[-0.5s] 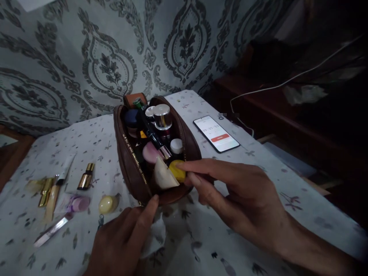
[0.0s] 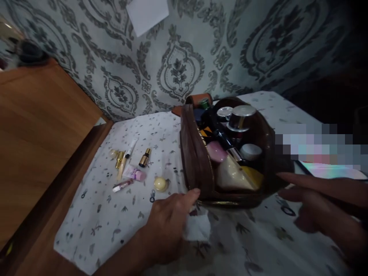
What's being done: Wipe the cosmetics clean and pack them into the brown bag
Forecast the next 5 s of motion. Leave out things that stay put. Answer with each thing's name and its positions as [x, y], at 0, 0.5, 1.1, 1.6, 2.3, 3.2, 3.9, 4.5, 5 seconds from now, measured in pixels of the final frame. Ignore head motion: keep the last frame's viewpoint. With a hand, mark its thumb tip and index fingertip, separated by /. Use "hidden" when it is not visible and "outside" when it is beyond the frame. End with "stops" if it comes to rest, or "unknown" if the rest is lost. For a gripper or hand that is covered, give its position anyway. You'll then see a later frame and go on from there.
white cosmetic tube with black cap: [131, 148] [131, 148] [133, 145] [151, 176] [160, 232] [172, 204] [162, 224] [163, 219] [163, 227]
white wipe: [197, 228] [115, 170] [123, 187] [134, 208] [152, 240] [147, 238] [129, 256] [136, 234] [142, 245]
left hand: [192, 223]/[200, 190] [115, 170]/[117, 164] [129, 157]/[127, 157] [142, 206]/[140, 197] [156, 235]/[156, 209] [154, 237]/[158, 208] [143, 250]/[153, 224] [146, 230]/[146, 218] [152, 237]/[153, 236]

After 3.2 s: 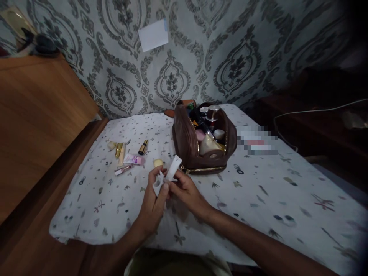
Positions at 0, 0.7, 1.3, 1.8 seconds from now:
white cosmetic tube with black cap: [173, 169] [166, 184] [166, 180] [168, 182]
white wipe: [159, 185] [145, 201] [148, 188] [157, 186]
left hand: [166, 180]/[164, 169] [158, 189]/[159, 184] [157, 183]/[154, 180] [165, 178]/[164, 182]
right hand: [164, 180]/[160, 176] [171, 169]/[169, 167] [177, 171]/[172, 169] [168, 186]/[168, 177]

